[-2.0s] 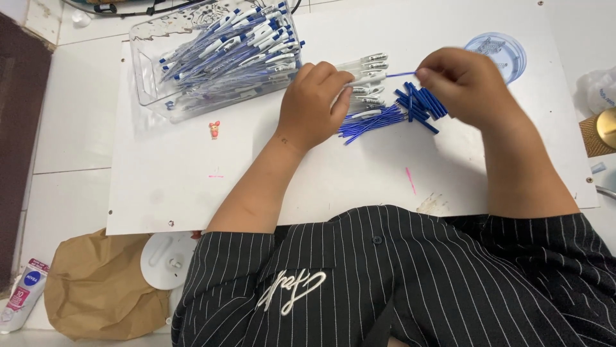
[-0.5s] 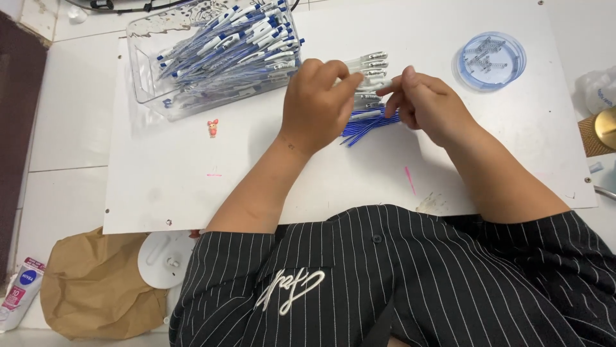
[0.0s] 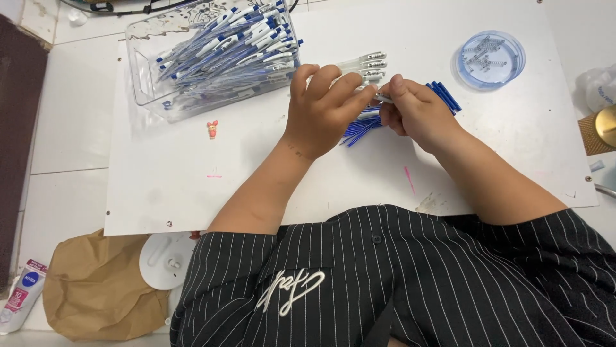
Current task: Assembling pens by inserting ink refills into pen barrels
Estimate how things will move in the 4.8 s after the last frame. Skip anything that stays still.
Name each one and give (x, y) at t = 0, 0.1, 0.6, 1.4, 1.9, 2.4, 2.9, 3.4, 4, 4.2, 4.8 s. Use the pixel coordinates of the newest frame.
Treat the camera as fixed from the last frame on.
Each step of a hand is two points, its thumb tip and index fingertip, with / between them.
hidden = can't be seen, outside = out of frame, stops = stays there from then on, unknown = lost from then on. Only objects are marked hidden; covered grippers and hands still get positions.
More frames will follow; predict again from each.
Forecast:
clear pen barrel with white clip: hidden hidden hidden hidden hidden (295, 33) (361, 87) (360, 84) (347, 71) (349, 71) (349, 80)
dark blue pen plunger: hidden hidden hidden hidden hidden hidden (400, 80) (405, 73) (436, 67) (437, 96) hidden
thin blue ink refill: hidden hidden hidden hidden hidden hidden hidden hidden (387, 55) (389, 58) (399, 72)
clear pen barrel with white clip: hidden hidden hidden hidden hidden (308, 48) (355, 29) stops
dark blue pen plunger: hidden hidden hidden hidden hidden (337, 47) (390, 36) stops
left hand: (363, 87)/(371, 92) (367, 87)/(373, 85) (336, 75)/(349, 63) (264, 36)/(249, 31) (257, 41)/(244, 60) (283, 38)/(283, 46) (357, 91)/(354, 84) (355, 88)/(359, 80) (337, 77)/(340, 69) (339, 79)/(341, 71) (344, 85)/(349, 77)
right hand: (396, 75)/(376, 100) (397, 76)/(378, 100) (443, 54)/(439, 45) (498, 38)/(503, 34) (503, 37)/(510, 39) (462, 34)/(460, 21) (406, 83)/(404, 78) (421, 65)/(417, 76) (462, 61)/(462, 56) (449, 98)/(452, 92) (439, 69)/(437, 67)

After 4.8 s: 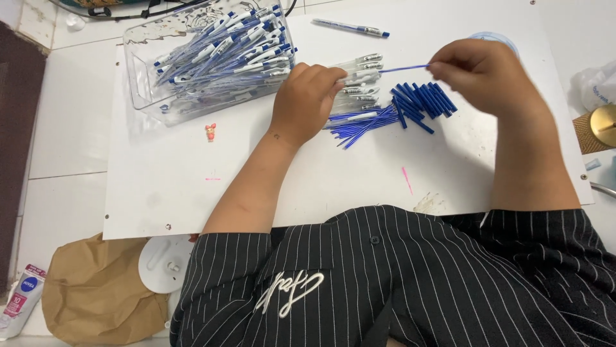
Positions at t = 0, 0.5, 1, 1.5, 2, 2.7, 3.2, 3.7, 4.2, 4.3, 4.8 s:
clear pen barrel with white clip: (345, 78) (343, 76) (345, 80) (363, 94) (358, 83) (340, 91) hidden hidden hidden hidden hidden
thin blue ink refill: (395, 69) (367, 116) hidden hidden hidden hidden hidden hidden hidden hidden hidden
clear pen barrel with white clip: (350, 28) (350, 28) (350, 28) (350, 28) (350, 28) (350, 28) (354, 27) (375, 77) (370, 78) (362, 73) (354, 71)
dark blue pen plunger: (385, 35) (385, 35) (385, 35) (385, 35) (385, 35) (385, 35) (400, 50) (417, 66) (413, 66) (424, 51) (412, 94)
left hand: (339, 83)/(344, 75) (339, 81)/(342, 74) (344, 83)/(345, 76) (367, 93)/(378, 95) (351, 83)/(357, 73) (353, 110)/(354, 80) (344, 90)/(346, 65) (353, 94)/(359, 61) (348, 88)/(352, 78) (343, 84)/(346, 74) (339, 84)/(337, 81)
right hand: (434, 66)/(433, 64) (395, 111)/(392, 103) (384, 120)/(384, 111) (406, 63)/(376, 106) (435, 43)/(412, 76) (445, 36)/(448, 36) (399, 29)/(397, 31) (417, 67)/(425, 63) (422, 57)/(422, 69) (452, 37)/(449, 47) (422, 100)/(429, 94)

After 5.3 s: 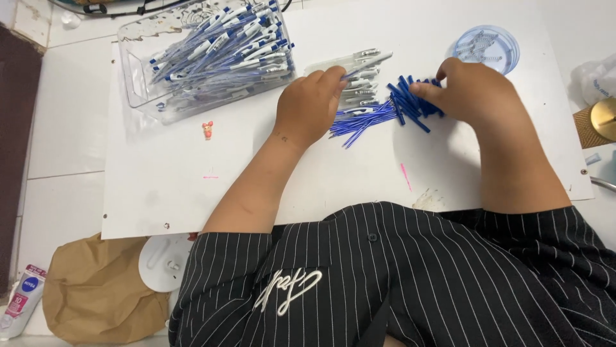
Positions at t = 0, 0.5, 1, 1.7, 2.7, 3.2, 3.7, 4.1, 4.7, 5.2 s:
clear pen barrel with white clip: (356, 70) (360, 80) (346, 77) (325, 57) (349, 79) (338, 86) hidden hidden hidden hidden
clear pen barrel with white clip: hidden hidden hidden hidden hidden hidden (318, 131) (319, 160) (345, 164) (372, 159)
dark blue pen plunger: hidden hidden hidden hidden hidden hidden hidden hidden (306, 68) (327, 81)
left hand: (342, 82)/(339, 75) (336, 77)/(356, 70) (328, 70)/(343, 66) (305, 66)/(316, 51) (341, 70)/(351, 69) (319, 92)/(330, 79) (270, 38)/(253, 31) (261, 29)/(246, 54) (297, 56)/(296, 57) (305, 52)/(300, 53)
right hand: (414, 86)/(442, 77) (419, 50)/(390, 73) (391, 83)/(382, 95) (424, 84)/(417, 80) (391, 71)/(370, 96) (468, 31)/(470, 32) (479, 26)/(483, 28) (462, 27)/(468, 23) (369, 165)/(356, 158) (365, 140)/(361, 136)

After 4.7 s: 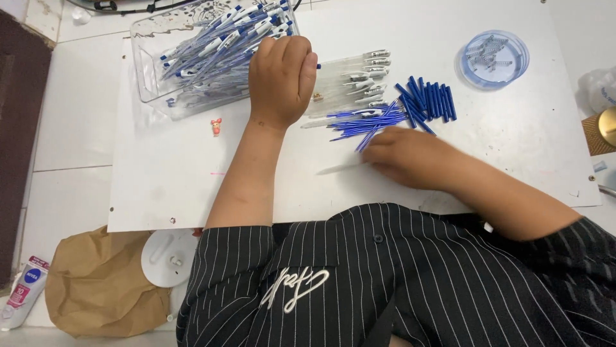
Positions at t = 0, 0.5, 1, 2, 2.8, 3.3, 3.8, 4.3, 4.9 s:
clear pen barrel with white clip: (354, 165) (383, 160) stops
clear pen barrel with white clip: hidden hidden (347, 94) (366, 90) (350, 69) (358, 82) (353, 74) (365, 80) (339, 65)
dark blue pen plunger: (319, 67) (340, 80) (360, 93) (400, 82) (443, 39) (430, 58) (418, 82) hidden hidden
thin blue ink refill: hidden hidden hidden hidden (394, 52) (396, 72) (387, 62) (399, 73) (391, 78)
left hand: (311, 54)/(309, 55) (319, 51)/(313, 51) (347, 81)/(363, 41) (371, 90)/(374, 80) (349, 72)/(351, 60) (350, 89)/(387, 70) (337, 81)/(374, 56) (360, 83)/(372, 67) (342, 68)/(345, 56)
right hand: (378, 167)/(364, 160) (374, 142)/(370, 137) (368, 106)/(359, 92) (408, 74)/(397, 82) (473, 24)/(464, 33) (459, 36)/(447, 46) (439, 75)/(442, 76) (411, 83)/(410, 69) (432, 71)/(430, 66)

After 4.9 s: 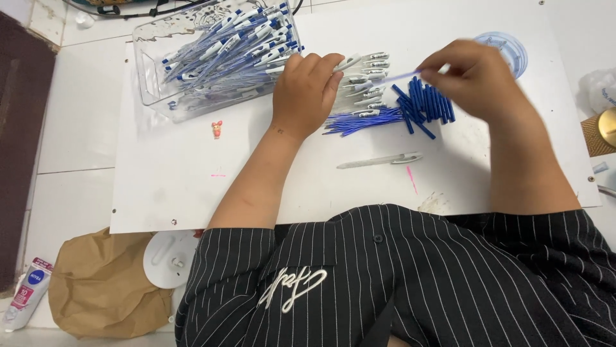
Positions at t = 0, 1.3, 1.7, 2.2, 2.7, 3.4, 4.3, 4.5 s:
clear pen barrel with white clip: (335, 67) (352, 92) (352, 96) (361, 93) (363, 87) (356, 97) (356, 103) (358, 95)
left hand: (338, 71)/(340, 59) (378, 98)/(381, 97) (385, 107)/(385, 106) (393, 102)/(382, 111) (386, 97)/(374, 110) (338, 86)/(368, 79) (336, 90)/(356, 71) (347, 88)/(362, 69)
right hand: (427, 73)/(424, 68) (395, 79)/(379, 113) (393, 78)/(372, 123) (381, 96)/(369, 126) (384, 92)/(363, 129) (363, 132)/(353, 126) (361, 137)/(362, 123) (368, 127)/(367, 116)

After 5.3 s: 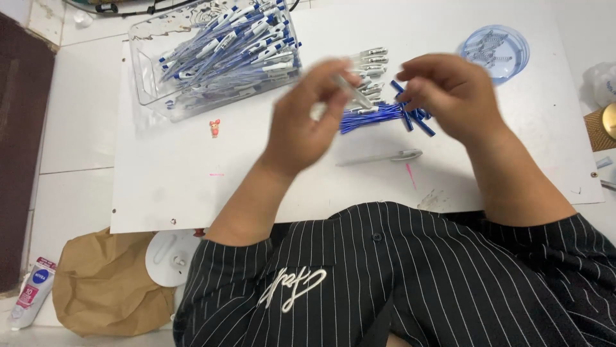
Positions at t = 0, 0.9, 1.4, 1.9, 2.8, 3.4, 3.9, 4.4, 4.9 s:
clear pen barrel with white clip: (353, 93) (324, 92) (341, 113) (346, 110) (375, 110) (307, 63) (310, 66) (351, 82) (364, 91)
thin blue ink refill: hidden hidden hidden (370, 114) (443, 63) (412, 54) (410, 58) (363, 82) (362, 92)
left hand: (351, 96)/(346, 62) (319, 84)/(313, 45) (342, 94)/(357, 75) (349, 98)/(365, 83) (365, 115)/(382, 103) (278, 69)/(274, 58) (281, 71)/(277, 63) (327, 91)/(318, 80) (345, 103)/(334, 95)
right hand: (412, 84)/(408, 68) (422, 75)/(421, 67) (392, 114)/(389, 105) (396, 108)/(390, 100) (502, 20)/(490, 36) (467, 39)/(458, 39) (461, 43)/(453, 44) (416, 75)/(410, 74) (422, 69)/(409, 74)

